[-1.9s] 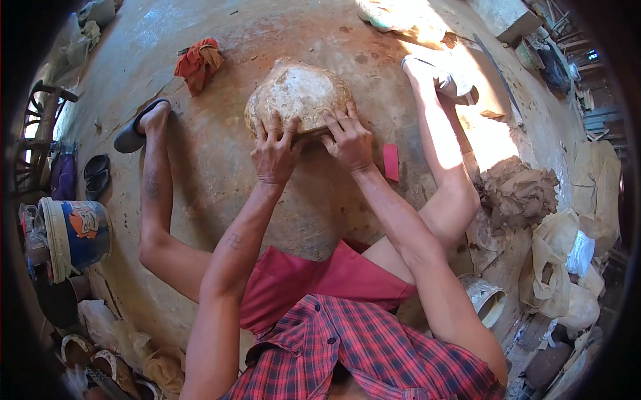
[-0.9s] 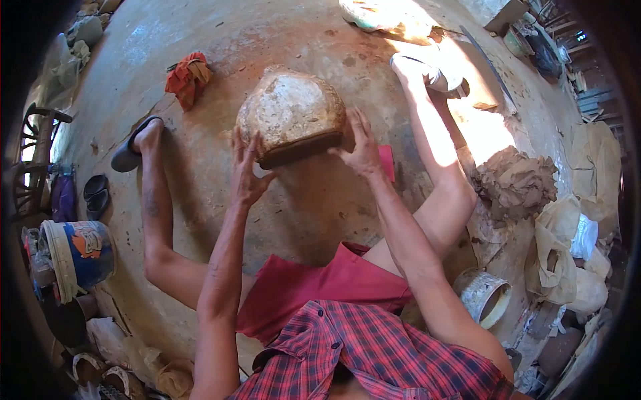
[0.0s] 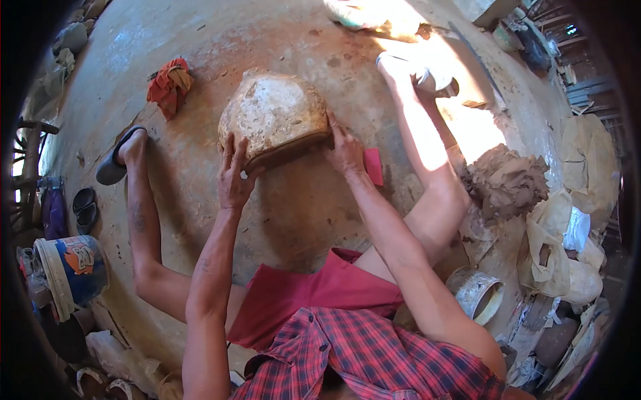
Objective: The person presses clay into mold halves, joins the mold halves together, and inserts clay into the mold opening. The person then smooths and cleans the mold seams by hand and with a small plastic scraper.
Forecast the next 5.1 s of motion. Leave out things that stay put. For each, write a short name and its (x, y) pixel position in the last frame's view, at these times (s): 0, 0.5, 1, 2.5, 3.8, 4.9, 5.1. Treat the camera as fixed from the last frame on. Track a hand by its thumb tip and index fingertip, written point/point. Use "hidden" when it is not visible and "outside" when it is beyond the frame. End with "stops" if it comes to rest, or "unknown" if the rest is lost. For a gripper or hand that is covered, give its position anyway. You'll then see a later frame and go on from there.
left hand: (263, 168)/(245, 137) (266, 164)/(245, 131) (266, 166)/(252, 127) (275, 161)/(255, 133) (259, 164)/(253, 132) (262, 163)/(253, 132) (263, 161)/(254, 132)
right hand: (320, 150)/(331, 107) (320, 144)/(311, 110) (314, 143)/(302, 112) (296, 148)/(299, 115) (321, 145)/(317, 108) stops

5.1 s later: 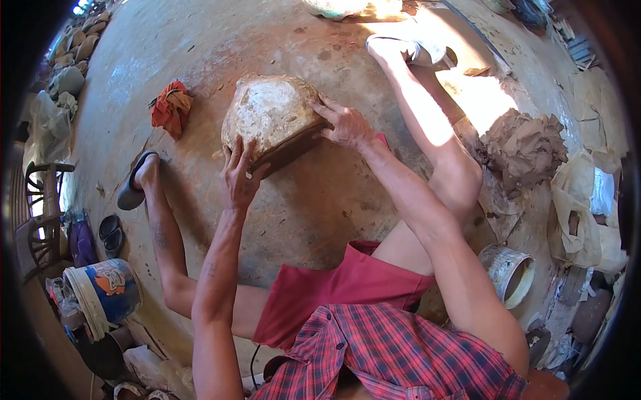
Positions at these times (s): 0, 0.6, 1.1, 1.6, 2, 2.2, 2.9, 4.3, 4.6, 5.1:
strip of excess clay: hidden hidden hidden hidden hidden hidden hidden (310, 134) (320, 137) (318, 167)
left hand: (268, 164)/(253, 138) (273, 159)/(256, 136) (288, 151)/(262, 136) (291, 147)/(261, 137) (294, 157)/(261, 136) (298, 158)/(264, 134) (299, 158)/(267, 134) (260, 125)/(257, 110) (266, 126)/(257, 113) (265, 128)/(257, 114)
right hand: (319, 135)/(309, 99) (315, 130)/(311, 96) (314, 122)/(311, 88) (311, 125)/(309, 88) (316, 129)/(317, 103) (323, 122)/(322, 106) (320, 139)/(318, 129) (300, 130)/(305, 123) (301, 138)/(310, 132) (307, 164)/(307, 155)

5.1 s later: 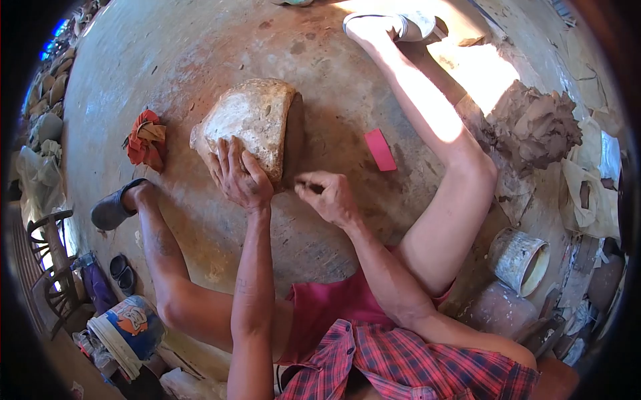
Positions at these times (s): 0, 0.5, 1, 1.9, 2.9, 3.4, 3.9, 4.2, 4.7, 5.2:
strip of excess clay: (311, 187) (298, 164) (295, 174) (316, 158) (316, 102) (312, 121) (316, 189) (437, 127) hidden hidden
right hand: (299, 187)/(298, 174) (289, 164)/(294, 146) (283, 179)/(289, 152) (314, 159)/(320, 144) (305, 109)/(311, 97) (309, 122)/(311, 108) (313, 184)/(313, 169) (406, 113)/(413, 87) (566, 109)/(582, 113) (375, 158)/(381, 147)

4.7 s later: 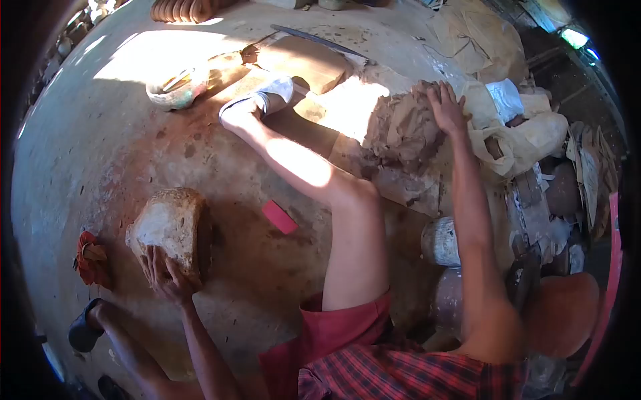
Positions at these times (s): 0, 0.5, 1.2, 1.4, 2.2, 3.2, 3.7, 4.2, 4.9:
pink plastic scraper: (279, 217) (267, 213) (230, 203) (228, 201) (205, 207) (207, 230) (205, 261) (211, 203) (212, 276)
left hand: (166, 260)/(155, 246) (167, 259)/(155, 246) (173, 257)/(156, 247) (182, 261)/(157, 246) (212, 278)/(174, 248) (212, 272)/(175, 248) (210, 272)/(175, 248) (212, 277)/(174, 248) (204, 279)/(173, 248)
right hand: (428, 94)/(447, 87) (273, 226)/(275, 215) (239, 202)/(229, 202) (229, 199)/(225, 193) (211, 216)/(204, 207) (220, 237)/(212, 228) (217, 262)/(208, 255) (218, 211)/(210, 200) (222, 281)/(213, 271)

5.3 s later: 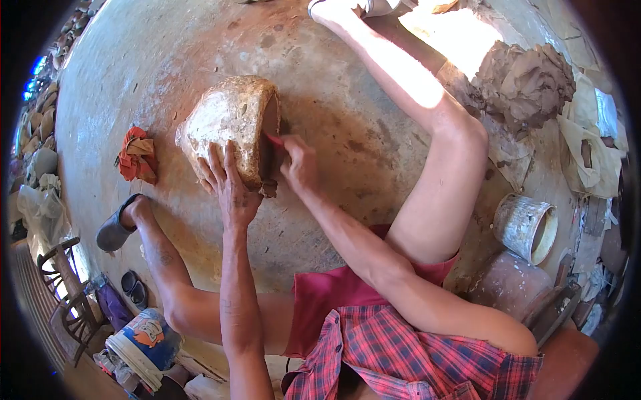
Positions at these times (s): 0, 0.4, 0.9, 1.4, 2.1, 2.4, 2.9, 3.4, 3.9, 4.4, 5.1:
pink plastic scraper: (274, 140) (272, 158) (264, 122) (263, 143) (280, 100) (271, 135) (266, 183) (265, 178) (290, 107) (289, 86) (268, 168)
right hand: (285, 156)/(278, 142) (286, 166)/(280, 159) (279, 135)/(268, 122) (275, 149)/(265, 138) (290, 110)/(283, 98) (285, 149)/(274, 131) (283, 189)/(275, 178) (278, 184)/(275, 180) (292, 113)/(292, 105) (294, 94)/(289, 87) (282, 176)/(274, 164)

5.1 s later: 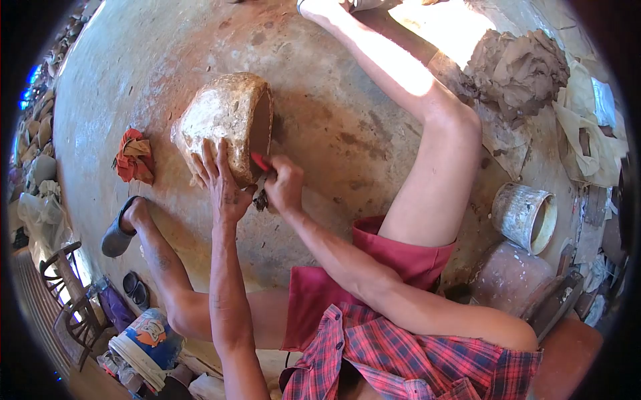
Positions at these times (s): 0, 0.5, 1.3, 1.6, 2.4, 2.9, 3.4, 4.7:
plaster mold: (224, 126) (221, 128) (220, 131) (209, 138) (212, 155) (212, 155) (212, 155) (222, 131)
pink plastic scraper: (260, 162) (272, 95) (275, 138) (278, 120) (337, 87) (336, 100) stops
left hand: (252, 186)/(221, 139) (250, 189)/(222, 140) (250, 193)/(217, 143) (237, 192)/(200, 160) (252, 212)/(238, 198) (213, 280)/(35, 158) (98, 239)/(76, 192) (192, 138)/(203, 143)
right hand: (275, 170)/(267, 159) (276, 108)/(271, 95) (278, 147)/(276, 140) (271, 136)/(274, 132) (297, 125)/(307, 104) (455, 28)/(424, 26) unknown

